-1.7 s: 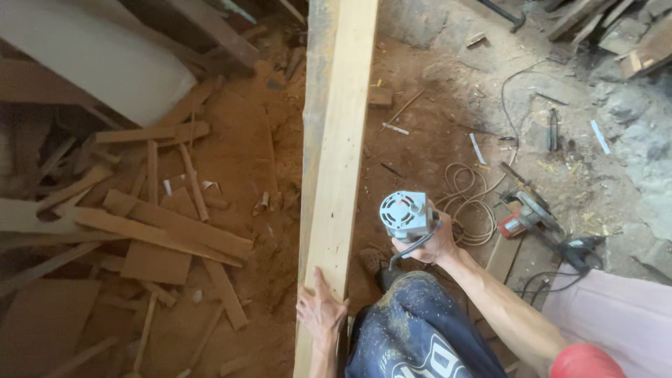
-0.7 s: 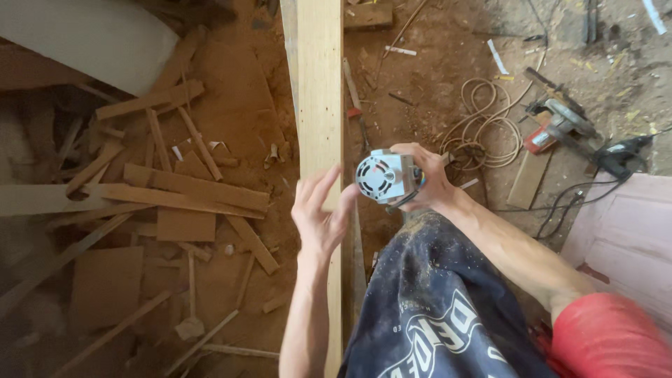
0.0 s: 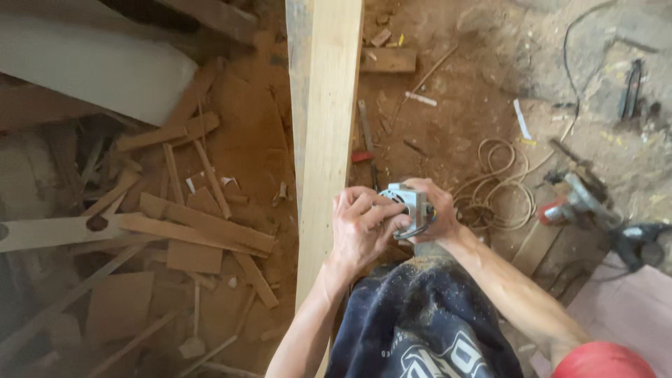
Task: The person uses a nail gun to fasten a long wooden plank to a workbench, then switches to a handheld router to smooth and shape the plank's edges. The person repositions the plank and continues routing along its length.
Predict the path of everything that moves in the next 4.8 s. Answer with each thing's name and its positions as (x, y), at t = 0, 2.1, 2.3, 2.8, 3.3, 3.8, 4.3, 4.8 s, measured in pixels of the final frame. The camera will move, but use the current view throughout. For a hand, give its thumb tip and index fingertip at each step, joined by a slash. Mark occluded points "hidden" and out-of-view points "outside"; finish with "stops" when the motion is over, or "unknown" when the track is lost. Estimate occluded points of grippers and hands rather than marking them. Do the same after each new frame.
light blue handheld router: (405, 210) (302, 233) (302, 230) (313, 245) (324, 260) (374, 243) (413, 221) (409, 221)
long pale wooden plank: (328, 158) (321, 317) (320, 314) (301, 303) (303, 304) (315, 224) (323, 206) (334, 211)
left hand: (407, 219)/(400, 206) (338, 308)/(309, 278) (331, 297)/(320, 284) (293, 274)/(290, 267) (294, 279)/(291, 272) (308, 329)/(298, 304) (330, 317)/(307, 270) (350, 307)/(321, 273)
right hand: (392, 221)/(405, 188) (288, 252)/(274, 234) (288, 255)/(273, 240) unknown

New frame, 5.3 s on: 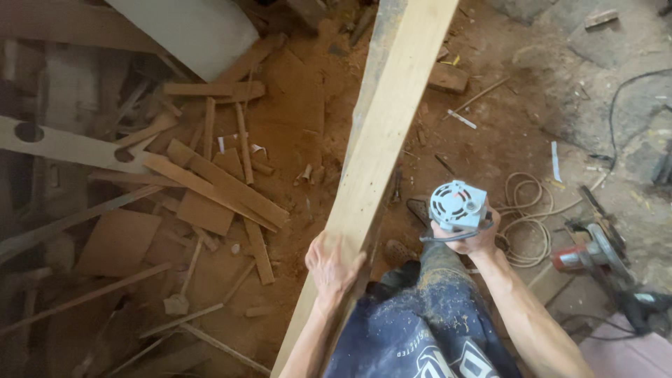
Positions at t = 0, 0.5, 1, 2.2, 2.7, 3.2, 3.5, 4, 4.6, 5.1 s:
light blue handheld router: (459, 208) (439, 219) (437, 220) (436, 152) (413, 154) (392, 151) (388, 147) (397, 129) (401, 124) (464, 137)
long pale wooden plank: (368, 173) (368, 168) (368, 168) (369, 148) (373, 147) (372, 146) (374, 133) (372, 132) (370, 137) (369, 154)
left hand: (363, 256)/(341, 233) (442, 219)/(440, 202) (432, 224)/(437, 218) (380, 181)/(355, 158) (379, 185)/(354, 162) (379, 185)/(349, 162) (380, 185)/(350, 160) (380, 189)/(349, 161) (378, 200)/(350, 161) (376, 217)/(348, 178)
right hand: (432, 223)/(447, 198) (416, 230)/(436, 199) (418, 226)/(438, 200) (401, 160)/(423, 129) (387, 150)/(408, 133) (378, 143)/(401, 130) (380, 135)/(394, 127) (394, 125)/(404, 111) (391, 126)/(409, 107) (435, 135)/(456, 118)

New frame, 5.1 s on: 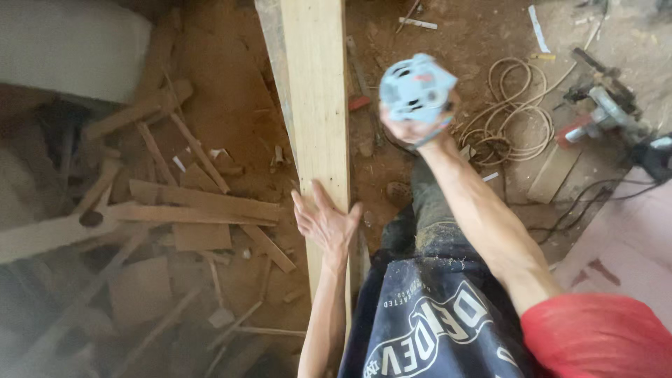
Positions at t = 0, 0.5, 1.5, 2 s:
light blue handheld router: (417, 92) (440, 79) (440, 101) (425, 64)
long pale wooden plank: (321, 142) (306, 183) (326, 170) (332, 92)
left hand: (356, 205)/(309, 179) (330, 235)/(292, 186) (348, 214)/(309, 180) (359, 149)/(313, 109)
right hand: (381, 102)/(398, 72) (401, 107)/(419, 70) (411, 133)/(417, 104) (402, 103)/(405, 68)

